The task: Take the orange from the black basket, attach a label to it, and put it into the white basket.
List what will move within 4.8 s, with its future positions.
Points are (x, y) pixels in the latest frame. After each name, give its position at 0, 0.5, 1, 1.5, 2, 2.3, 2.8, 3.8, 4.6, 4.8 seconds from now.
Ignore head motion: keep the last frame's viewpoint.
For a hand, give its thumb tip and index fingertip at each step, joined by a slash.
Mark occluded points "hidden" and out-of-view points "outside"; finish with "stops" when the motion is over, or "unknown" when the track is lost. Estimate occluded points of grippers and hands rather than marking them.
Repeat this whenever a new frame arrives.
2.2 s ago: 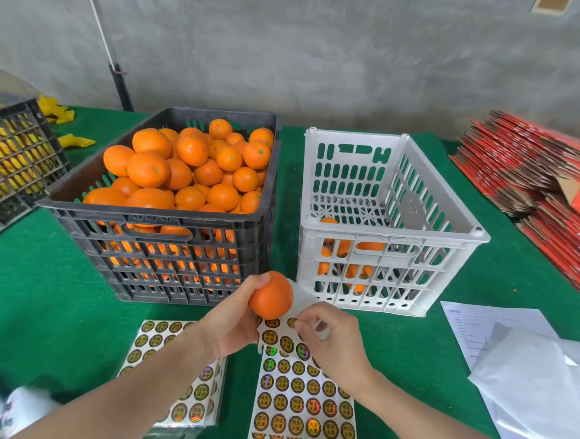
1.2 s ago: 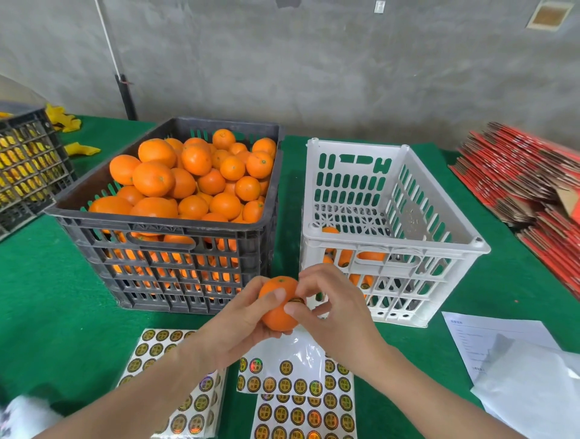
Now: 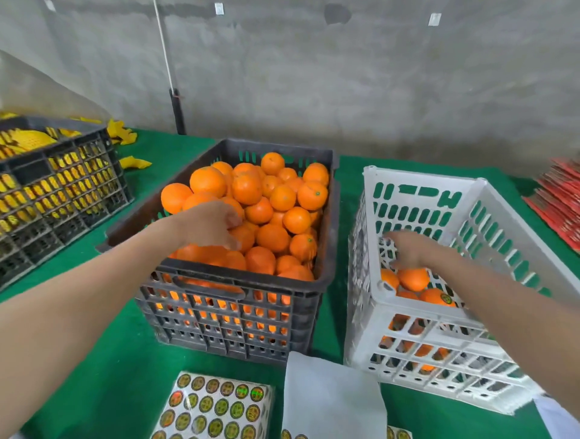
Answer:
orange: (413, 277) (406, 264) stops
orange: (201, 252) (214, 240) (297, 390) (300, 434) outside (312, 432) (318, 424) (324, 424) (342, 427) (360, 415)
partly used sticker sheet: (333, 403) (333, 403) outside (342, 432) (355, 420) (355, 432) outside stops
round gold sticker: hidden hidden hidden hidden hidden hidden outside (347, 432) (352, 418) (367, 421)
left hand: (240, 238)/(243, 227) (235, 240)/(230, 225) (303, 368)/(307, 345) (309, 412)/(313, 401) (320, 416)/(323, 417) (318, 403)/(323, 407) (323, 392)/(327, 404) (326, 372)/(342, 421) (348, 396)/(352, 400) (367, 392)/(368, 386)
right hand: (396, 265)/(385, 233) (317, 342)/(310, 341) (312, 392)/(319, 375) (339, 395)/(332, 386) (337, 436)/(328, 420) outside/(338, 429) outside (344, 417)/(350, 431) (348, 401)/(353, 410) (362, 408)/(371, 350)

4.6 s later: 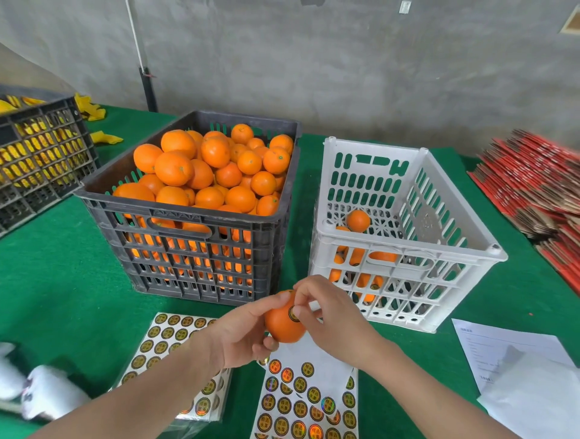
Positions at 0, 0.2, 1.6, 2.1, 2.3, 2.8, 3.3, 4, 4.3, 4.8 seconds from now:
orange: (285, 318) (294, 298) hidden hidden hidden hidden hidden hidden hidden hidden
orange: (173, 168) (173, 168) (173, 168) (173, 168) (181, 172) (222, 188) (274, 310) (279, 299) (279, 301) (274, 298)
partly used sticker sheet: (310, 373) (310, 373) (310, 373) (310, 373) (309, 367) (321, 379) (315, 375) (305, 326) (308, 326) (300, 336)
round gold sticker: hidden hidden hidden hidden hidden hidden hidden (285, 329) (286, 331) (294, 300)
left hand: (293, 299)/(299, 310) (302, 286)/(309, 294) (191, 188)/(196, 190) unknown
right hand: (293, 303)/(295, 307) (299, 297)/(301, 248) (248, 193)/(240, 180) (279, 241)/(273, 239) (284, 329)/(280, 306) (287, 320)/(277, 320) (294, 316)/(300, 329) (283, 318)/(286, 318) (285, 330)/(288, 332) (295, 296)/(295, 298)

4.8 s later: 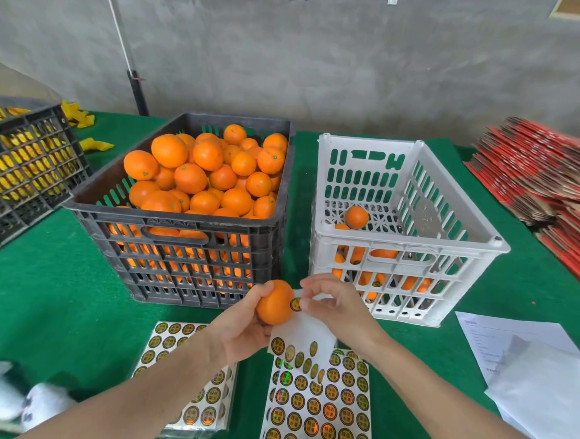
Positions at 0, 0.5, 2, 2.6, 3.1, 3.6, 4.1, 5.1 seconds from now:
orange: (275, 302) (283, 312) hidden hidden hidden hidden hidden hidden
orange: (161, 205) (161, 205) (161, 205) (161, 205) (161, 205) (166, 202) (192, 162) (318, 218)
partly used sticker sheet: (304, 339) (305, 344) (330, 284) (303, 325) (297, 363) stops
round gold sticker: hidden hidden (297, 330) (279, 295) (263, 266) (252, 218) (242, 176) (326, 225)
left hand: (277, 286)/(289, 300) (285, 298)/(297, 306) (306, 282)/(287, 299) (274, 332)/(278, 338) (263, 299)/(260, 294) (167, 206)/(167, 203) (206, 188)/(210, 134) (317, 194)/(324, 205)
right hand: (297, 300)/(297, 302) (286, 302)/(294, 260) (290, 326)/(293, 313) (279, 366)/(277, 370) (267, 269)/(264, 270) (228, 207)/(217, 188) (243, 184)/(242, 180) (327, 212)/(352, 173)

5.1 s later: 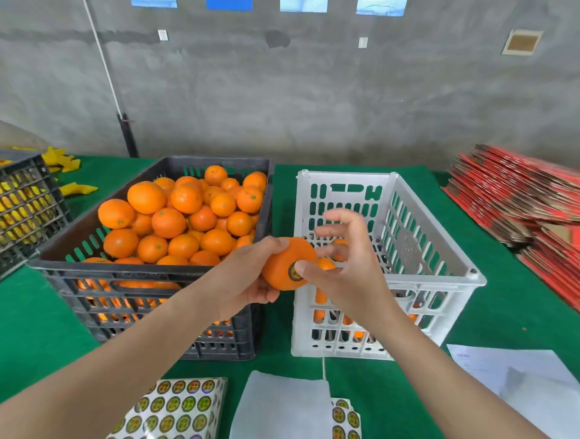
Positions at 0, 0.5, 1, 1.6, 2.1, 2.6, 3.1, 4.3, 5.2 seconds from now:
orange: (289, 263) (357, 224) (347, 258) stops
orange: (147, 197) (147, 197) (147, 197) (147, 197) (147, 197) (147, 197) (147, 197) (154, 193) (258, 233)
partly used sticker sheet: (283, 412) (283, 412) (283, 412) (283, 434) (274, 417) (266, 412) (273, 418) (268, 389) (268, 389)
round gold sticker: (296, 272) (362, 218) hidden hidden hidden hidden hidden hidden hidden
round gold sticker: outside outside outside outside (291, 429) (281, 422) (283, 389) (194, 214) (271, 228)
left hand: (287, 239)/(296, 249) (299, 237)/(317, 275) (261, 368)/(261, 355) (265, 420)/(245, 402) (260, 392)/(277, 399) (254, 387)/(271, 394) (255, 400)/(263, 397) (168, 212)/(158, 177) (270, 255)/(257, 221)
right hand: (295, 259)/(317, 219) (347, 240)/(347, 214) (366, 271)/(335, 244) (292, 418)/(288, 415) (290, 426)/(288, 416) (287, 413)/(285, 418) (293, 385)/(292, 393) (206, 235)/(201, 214) (271, 226)/(274, 229)

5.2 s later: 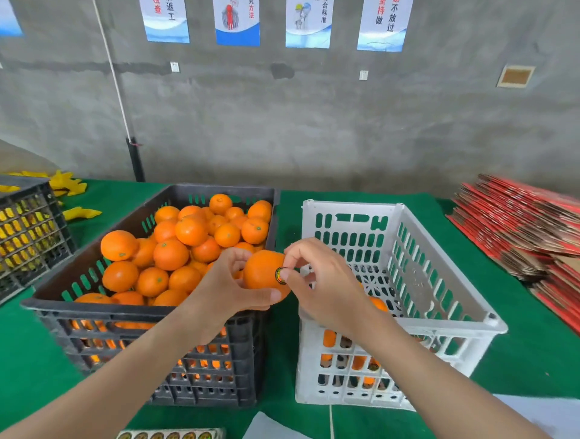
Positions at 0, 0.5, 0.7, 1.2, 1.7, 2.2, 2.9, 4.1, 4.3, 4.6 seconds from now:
orange: (266, 276) (356, 255) (397, 297) (405, 323) stops
orange: (191, 230) (191, 230) (191, 230) (191, 230) (191, 230) (191, 230) (191, 230) (228, 242) (243, 254) (262, 264)
partly used sticker sheet: (272, 429) (272, 429) (272, 429) outside outside outside (279, 418) stops
round gold sticker: hidden hidden hidden outside outside outside (223, 256) (236, 243) (250, 254) (275, 265)
left hand: (279, 302)/(264, 260) (354, 288)/(336, 244) (303, 331)/(317, 329) outside outside outside (203, 293)/(210, 294) (221, 221)/(239, 224) (237, 232)/(255, 231) (262, 243)/(274, 239)
right hand: (280, 268)/(283, 272) (346, 254)/(343, 231) (386, 312)/(382, 293) (366, 261)/(361, 252) outside outside (223, 271)/(216, 258) (232, 236)/(230, 239) (246, 246)/(248, 251) (269, 258)/(274, 262)

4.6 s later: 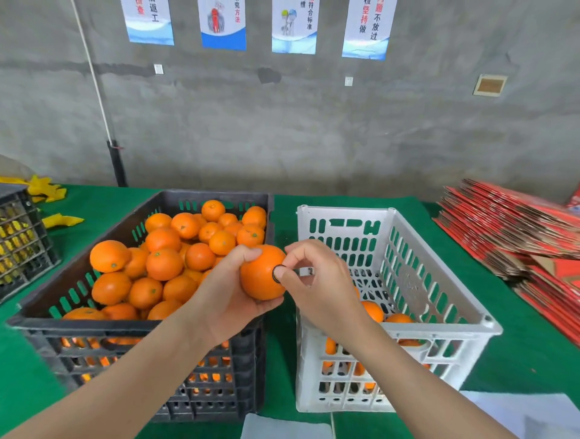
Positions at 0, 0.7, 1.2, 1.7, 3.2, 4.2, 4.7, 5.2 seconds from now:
orange: (264, 272) (352, 259) (386, 301) (363, 273) stops
orange: (251, 236) (251, 236) (251, 236) (251, 236) (251, 236) (251, 236) (252, 235) (218, 255)
partly used sticker sheet: (285, 429) (285, 429) (285, 429) outside outside (277, 425) stops
round gold sticker: (278, 273) (358, 257) (360, 262) (362, 267) stops
round gold sticker: hidden hidden hidden hidden outside (233, 259) stops
left hand: (267, 252)/(276, 247) (332, 325)/(324, 331) (267, 405)/(271, 407) (262, 400)/(271, 396) outside (210, 241)/(214, 221) (253, 247)/(259, 220) (218, 245)/(234, 234)
right hand: (274, 268)/(281, 272) (346, 277)/(352, 246) (394, 309)/(373, 278) (283, 432)/(272, 408) outside (243, 269)/(236, 260) (245, 263)/(241, 252) (236, 253)/(239, 257)

